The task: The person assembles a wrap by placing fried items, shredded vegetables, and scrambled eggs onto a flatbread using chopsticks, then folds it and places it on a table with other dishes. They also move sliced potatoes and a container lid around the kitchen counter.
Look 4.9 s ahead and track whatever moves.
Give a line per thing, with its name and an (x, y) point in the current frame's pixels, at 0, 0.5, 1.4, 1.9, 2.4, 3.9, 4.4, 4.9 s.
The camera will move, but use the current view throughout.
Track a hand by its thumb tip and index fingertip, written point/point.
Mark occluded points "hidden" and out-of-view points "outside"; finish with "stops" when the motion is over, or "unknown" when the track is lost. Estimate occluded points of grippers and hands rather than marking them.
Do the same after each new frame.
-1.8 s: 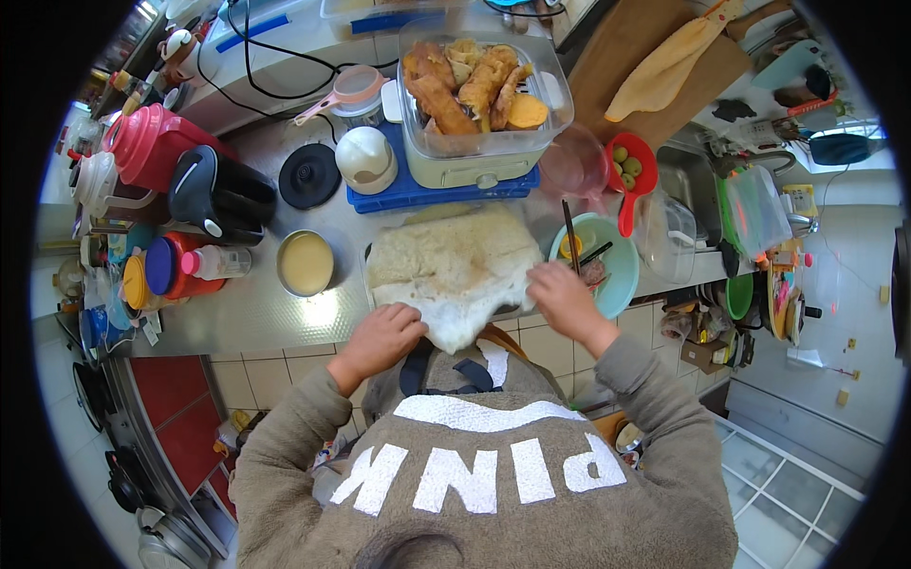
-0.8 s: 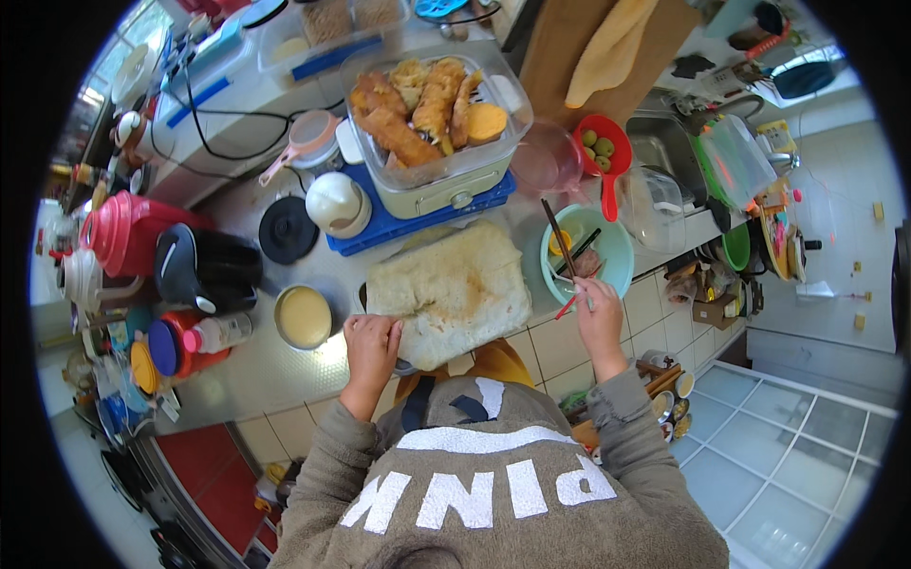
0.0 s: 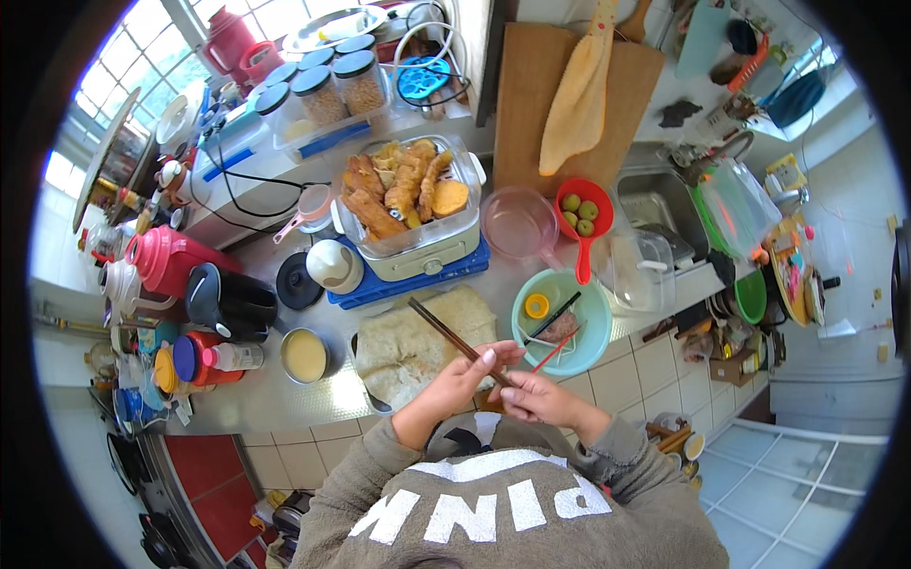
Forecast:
pair of brown chopsticks: (463, 346) (414, 362) (399, 232) (417, 213) (502, 174) (474, 309) (424, 182) (443, 184)
fried dough stick: (407, 185) (407, 185) (407, 185) (415, 172) (446, 148) (452, 323) stops
left hand: (486, 349)/(514, 352) (420, 323)/(466, 293) (370, 382)/(387, 368) (370, 381)/(385, 368) (374, 376)/(391, 365) (365, 395)/(372, 385) stops
right hand: (505, 390)/(490, 393) (479, 316)/(462, 333) (447, 218)/(451, 226) (473, 196)/(473, 210) (598, 172)/(568, 181) (543, 279)/(534, 298) (473, 159)/(458, 180) (504, 157)/(486, 176)

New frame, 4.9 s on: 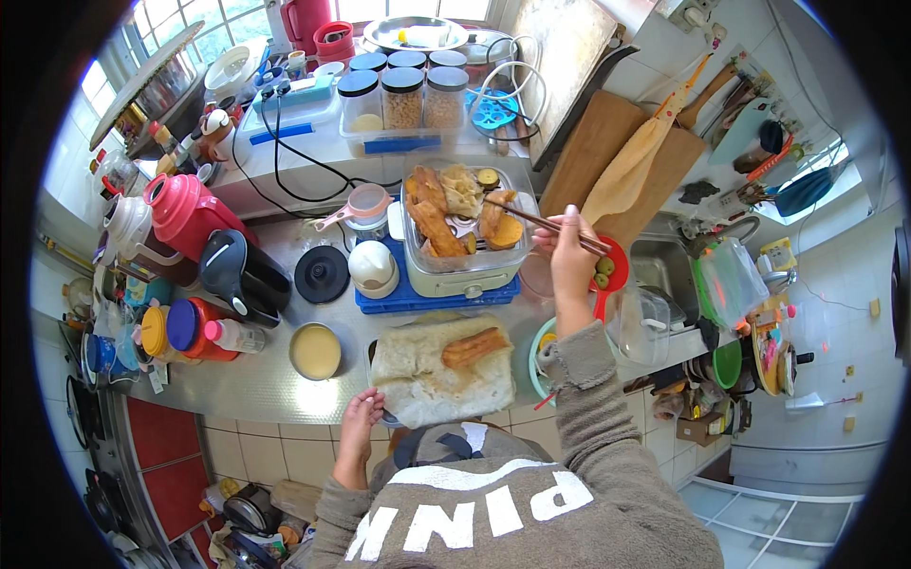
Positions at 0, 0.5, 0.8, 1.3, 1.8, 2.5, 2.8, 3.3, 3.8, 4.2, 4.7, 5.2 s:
pair of brown chopsticks: (547, 225) (574, 314) (547, 400) (507, 428) (488, 420) (505, 415) (500, 419) (510, 431) (512, 398) (509, 386) (534, 382) (477, 390)
fried dough stick: (494, 213) (504, 294) (509, 353) (504, 371) (484, 372) stops
left hand: (369, 398)/(375, 390) (380, 394)/(386, 387) (393, 387)/(401, 381) (389, 380)/(398, 375) (370, 379)/(379, 373) (455, 375)/(454, 366) (453, 371)/(448, 358) (419, 374)/(431, 346) (376, 389)/(377, 364) (377, 385)/(379, 361) (384, 383)/(388, 360) (377, 388)/(378, 367)
right hand: (574, 210)/(551, 221) (630, 310)/(600, 318) (583, 410)/(557, 407) (531, 433)/(511, 429) (516, 427)/(494, 423) (529, 423)/(510, 418) (526, 427)/(506, 422) (513, 433)/(509, 434) (530, 398)/(512, 400) (533, 386)/(513, 385) (545, 377)/(534, 380) (464, 405)/(477, 409)

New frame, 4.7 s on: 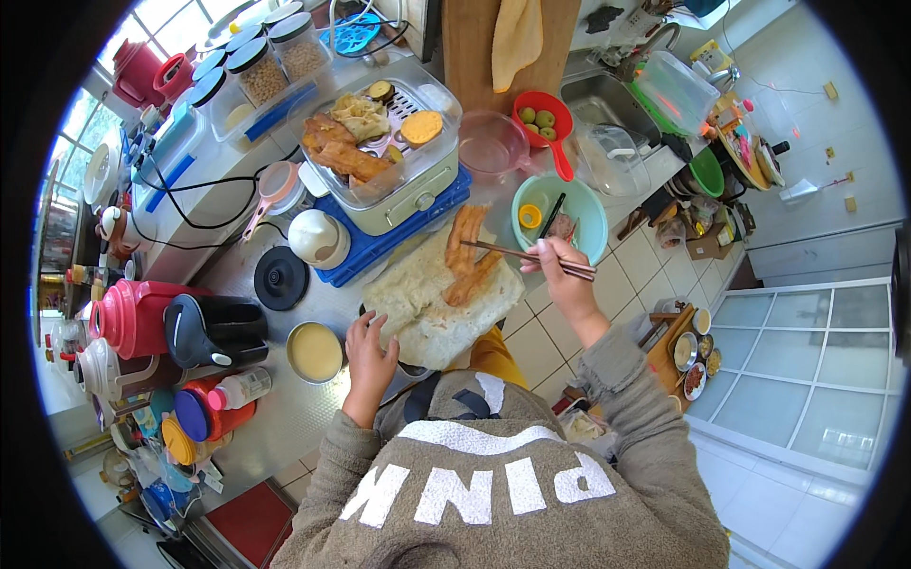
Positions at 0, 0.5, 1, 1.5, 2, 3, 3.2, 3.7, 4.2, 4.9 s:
pair of brown chopsticks: (530, 257) (479, 296) (529, 264) (525, 255) (528, 306) (680, 410) (687, 424) (643, 435) (650, 378) (711, 392)
fried dough stick: (464, 240) (454, 258) (453, 259) (458, 253) stops
steel bowl of shredded potatoes: (713, 360) (713, 360) (713, 360) (713, 360) (713, 360) (713, 360) (713, 360) (713, 360) (700, 359) (745, 340)
left hand: (391, 342)/(382, 318) (388, 351)/(377, 330) (389, 338)/(382, 317) (388, 344)/(379, 324) (390, 362)/(382, 343) (674, 315)/(678, 306) (717, 323)/(721, 318) (713, 328)/(712, 327) (699, 346)/(694, 342) (736, 322)/(731, 323)
right hand: (538, 246)/(528, 256) (475, 318)/(490, 315) (547, 248)/(532, 261) (536, 243)/(524, 253) (562, 295)/(538, 306) (684, 429)/(681, 419) (687, 446)/(686, 435) (641, 454)/(644, 442) (650, 400)/(652, 388) (713, 411)/(710, 398)

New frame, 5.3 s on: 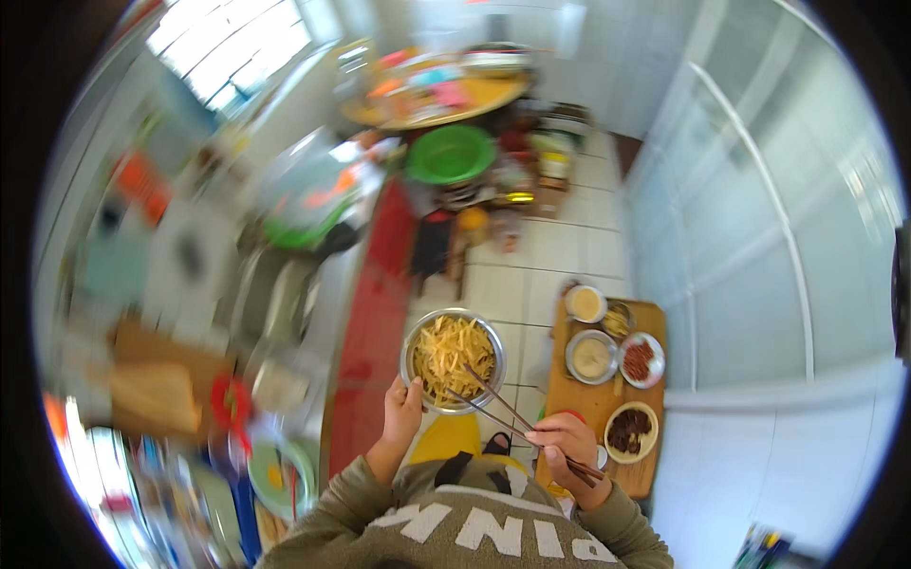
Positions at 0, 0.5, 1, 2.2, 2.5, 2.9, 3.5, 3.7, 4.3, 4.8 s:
pair of brown chopsticks: (524, 430) (294, 567) (284, 567) (272, 535) (265, 535) (278, 553) (271, 548) (272, 563) (272, 551) (268, 536)
steel bowl of shredded potatoes: (453, 360) (299, 537) (291, 552) (298, 547) (300, 551) (293, 552) (298, 563) (298, 562) (284, 544) (284, 543)
left hand: (419, 378)/(426, 377) (306, 555)/(307, 550) outside (307, 568)/(312, 565) outside/(310, 567) outside/(304, 567) outside outside (295, 563)/(297, 559) (294, 562)/(295, 557)
right hand: (545, 449)/(533, 440) outside/(300, 568) outside (278, 539)/(275, 536) (267, 540)/(269, 537) (291, 563)/(286, 556) (271, 552)/(274, 548) (273, 566)/(276, 563) (286, 561)/(281, 555) (270, 540)/(270, 536)

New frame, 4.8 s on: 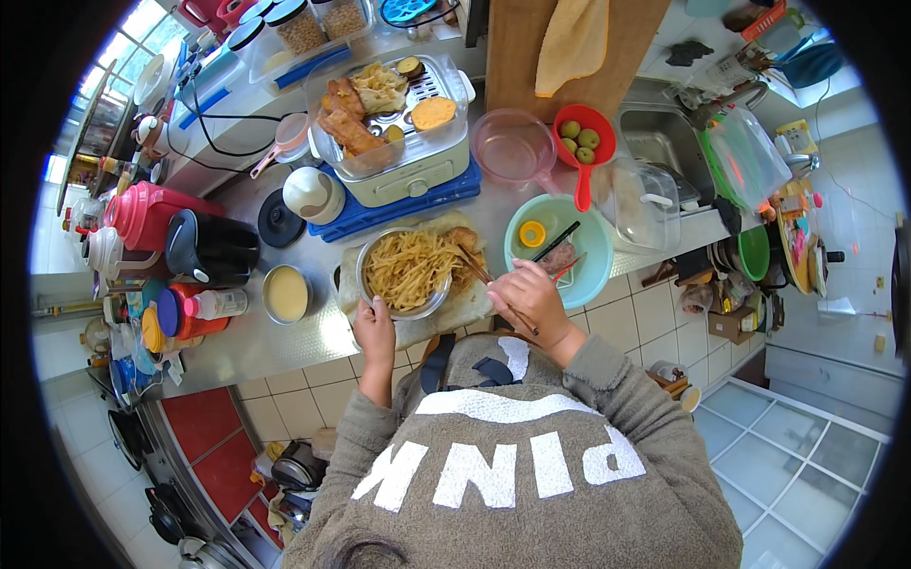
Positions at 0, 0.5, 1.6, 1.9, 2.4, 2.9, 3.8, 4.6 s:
pair of brown chopsticks: (494, 287) (511, 294) (438, 286) (454, 280) (481, 305) (504, 332) (715, 433) (621, 481)
steel bowl of shredded potatoes: (404, 273) (375, 301) (390, 280) (367, 290) (377, 293) (411, 265) (682, 340) (719, 436)
left hand: (377, 299)/(379, 292) (349, 328)/(354, 320) (360, 298)/(365, 297) (341, 311)/(346, 302) (344, 312)/(351, 302) (380, 296)/(389, 296) (651, 320)/(651, 322) (720, 416)/(718, 414)
right hand: (492, 296)/(495, 290) (513, 292)/(515, 296) (437, 308)/(442, 297) (451, 283)/(457, 283) (494, 303)/(486, 307) (510, 345)/(507, 333) (717, 450)/(710, 437) (609, 502)/(619, 491)

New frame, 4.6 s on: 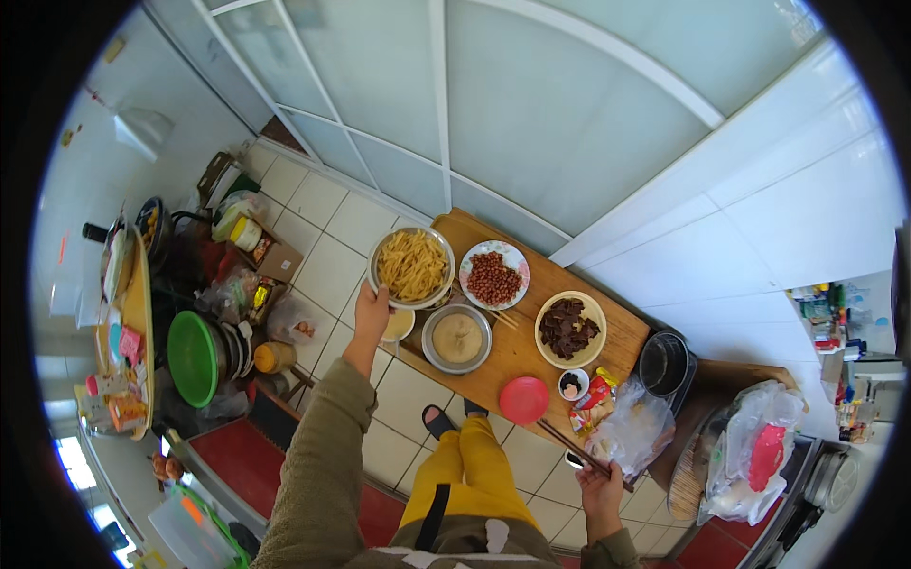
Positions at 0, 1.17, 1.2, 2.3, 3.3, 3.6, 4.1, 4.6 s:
pair of brown chopsticks: (584, 455) (548, 437) (548, 437) outside outside outside outside outside
steel bowl of shredded potatoes: (411, 266) (444, 236) (444, 236) (444, 236) hidden hidden hidden hidden
small steel bowl of scrambled eggs: hidden (436, 274) (433, 274) outside outside outside outside outside
left hand: (382, 284)/(381, 281) (405, 288)/(410, 278) (403, 287)/(409, 276) outside/(369, 559) outside outside stops
right hand: (616, 462)/(599, 462) (581, 439)/(563, 440) (581, 439)/(563, 440) outside outside outside outside outside

